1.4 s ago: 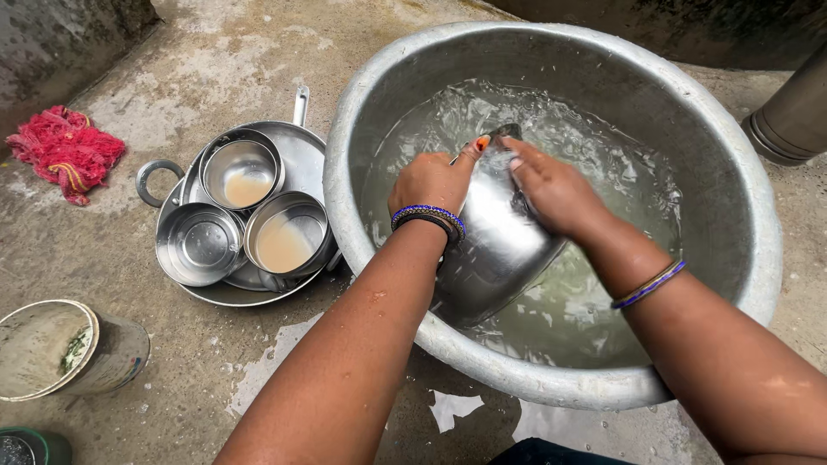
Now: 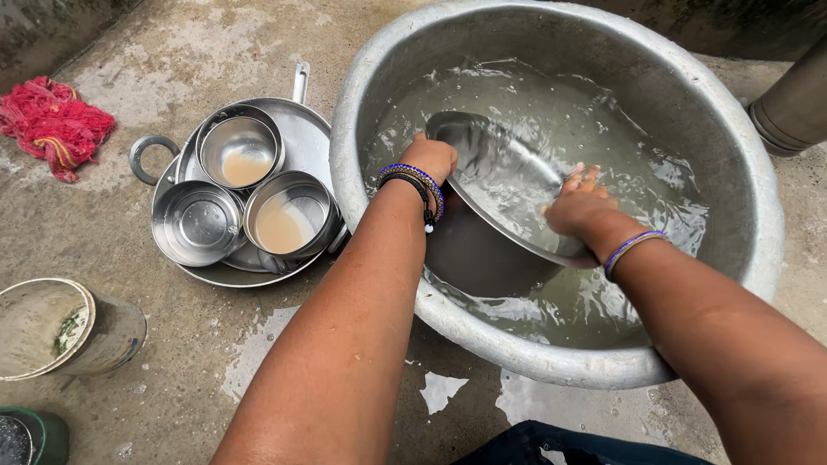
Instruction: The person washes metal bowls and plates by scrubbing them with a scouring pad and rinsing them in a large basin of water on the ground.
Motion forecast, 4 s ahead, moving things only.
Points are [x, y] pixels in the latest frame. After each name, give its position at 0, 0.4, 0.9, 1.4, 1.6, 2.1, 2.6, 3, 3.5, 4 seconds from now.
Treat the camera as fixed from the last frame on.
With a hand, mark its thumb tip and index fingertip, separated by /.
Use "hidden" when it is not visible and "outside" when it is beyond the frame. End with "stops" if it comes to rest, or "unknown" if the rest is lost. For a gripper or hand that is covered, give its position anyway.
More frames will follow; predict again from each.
large steel pot: [504, 207] [538, 215] [575, 193] [540, 156] [570, 160] [573, 187] [582, 203] [587, 159] [522, 199] [612, 104]
left hand: [452, 162]/[434, 146] [490, 149]/[490, 129] [500, 162]/[508, 127] [449, 86]/[488, 105] [511, 150]/[499, 121] [546, 174]/[554, 125] [501, 166]/[470, 163] [493, 169]/[457, 175] [429, 119]/[418, 153] [435, 110]/[471, 138]
right hand: [543, 200]/[568, 165] [435, 207]/[437, 201] [496, 155]/[478, 146] [482, 78]/[463, 45] [530, 56]/[531, 45] [581, 150]/[552, 104] [545, 231]/[542, 221] [522, 268]/[510, 246] [562, 178]/[570, 179] [753, 114]/[714, 103]

